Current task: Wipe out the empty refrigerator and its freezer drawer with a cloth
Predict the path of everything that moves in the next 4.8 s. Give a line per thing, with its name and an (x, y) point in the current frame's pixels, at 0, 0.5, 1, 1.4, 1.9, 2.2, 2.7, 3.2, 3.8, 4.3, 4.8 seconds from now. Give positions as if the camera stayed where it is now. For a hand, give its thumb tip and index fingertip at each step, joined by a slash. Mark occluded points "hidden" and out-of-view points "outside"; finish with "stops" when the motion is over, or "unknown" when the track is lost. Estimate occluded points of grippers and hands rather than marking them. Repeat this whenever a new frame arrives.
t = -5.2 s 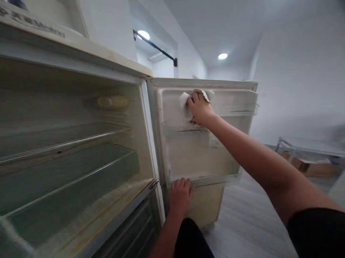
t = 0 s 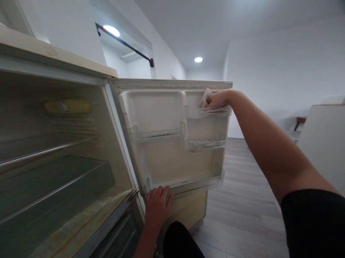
white cleaning cloth: (206, 100) (207, 95) (190, 99) (207, 101) (183, 120) (181, 120) (190, 120) (178, 122) (186, 113) (217, 114) (214, 124)
right hand: (200, 112)/(203, 105) (202, 106)/(206, 97) (188, 105)/(191, 107) (210, 109)/(213, 112) (197, 125)/(198, 128) (190, 116)/(192, 107) (197, 125)/(195, 106) (191, 110)/(191, 111) (192, 114)/(190, 109) (220, 112)/(219, 111) (216, 133)/(208, 128)

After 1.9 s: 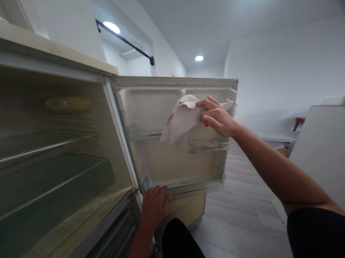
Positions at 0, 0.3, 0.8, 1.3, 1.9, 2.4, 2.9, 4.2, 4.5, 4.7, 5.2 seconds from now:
white cleaning cloth: (183, 118) (182, 119) (190, 119) (178, 121) (186, 112) (217, 114) (214, 123) (196, 126) (207, 126) (214, 125) (191, 129)
right hand: (197, 124)/(198, 126) (190, 115)/(192, 106) (197, 124)/(195, 105) (191, 109)/(192, 110) (192, 113)/(190, 108) (220, 111)/(219, 110) (216, 132)/(208, 127) (193, 128)/(191, 130) unknown

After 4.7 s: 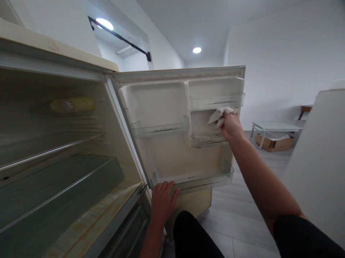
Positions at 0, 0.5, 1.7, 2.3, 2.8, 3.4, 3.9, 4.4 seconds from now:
white cleaning cloth: (219, 117) (195, 123) (193, 146) (204, 141) (191, 138) (219, 137) (152, 152) (169, 150)
upper refrigerator door with shelves: (183, 131) (180, 129) (187, 128) (182, 129) (178, 128) (182, 126) (191, 127) (190, 130)
right hand: (218, 107)/(215, 113) (196, 126)/(193, 129) (198, 164)/(193, 144) (211, 141)/(205, 132) (196, 140)/(191, 131) (220, 142)/(223, 128) (158, 156)/(150, 144) (173, 157)/(172, 141)

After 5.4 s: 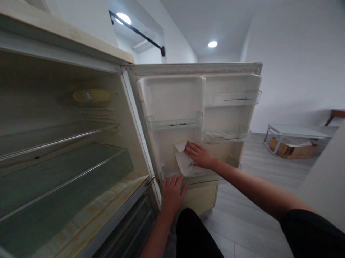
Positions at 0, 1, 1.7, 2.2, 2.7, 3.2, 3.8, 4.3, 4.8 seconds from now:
white cleaning cloth: (184, 158) (218, 164) (171, 175) (203, 173) (172, 175) (203, 172) (172, 186) (192, 185) (186, 180)
upper refrigerator door with shelves: (196, 125) (200, 125) (201, 125) (200, 125) (203, 124) (200, 120) (201, 120) (201, 120) (194, 120)
left hand: (186, 184)/(183, 178) (185, 187)/(182, 181) (185, 186)/(181, 180) (184, 187)/(180, 183) (182, 190)/(175, 179) (178, 197)/(170, 182) (171, 211)/(162, 198) (162, 211)/(160, 201) (180, 182)/(173, 169)
right hand: (191, 162)/(183, 151) (226, 162)/(224, 161) (178, 180)/(174, 177) (211, 178)/(209, 174) (178, 180)/(174, 185) (206, 177)/(207, 179) (173, 199)/(172, 189) (189, 186)/(189, 178) (169, 181)/(165, 178)

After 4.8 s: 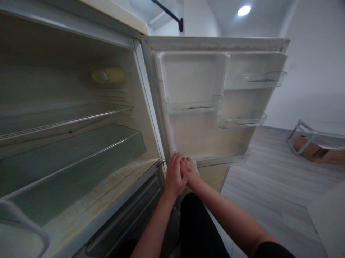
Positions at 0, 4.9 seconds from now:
white cleaning cloth: (194, 168) outside
upper refrigerator door with shelves: (210, 106) outside
left hand: (189, 169)/(183, 156) outside
right hand: (177, 166)/(175, 163) (184, 222)/(176, 235)

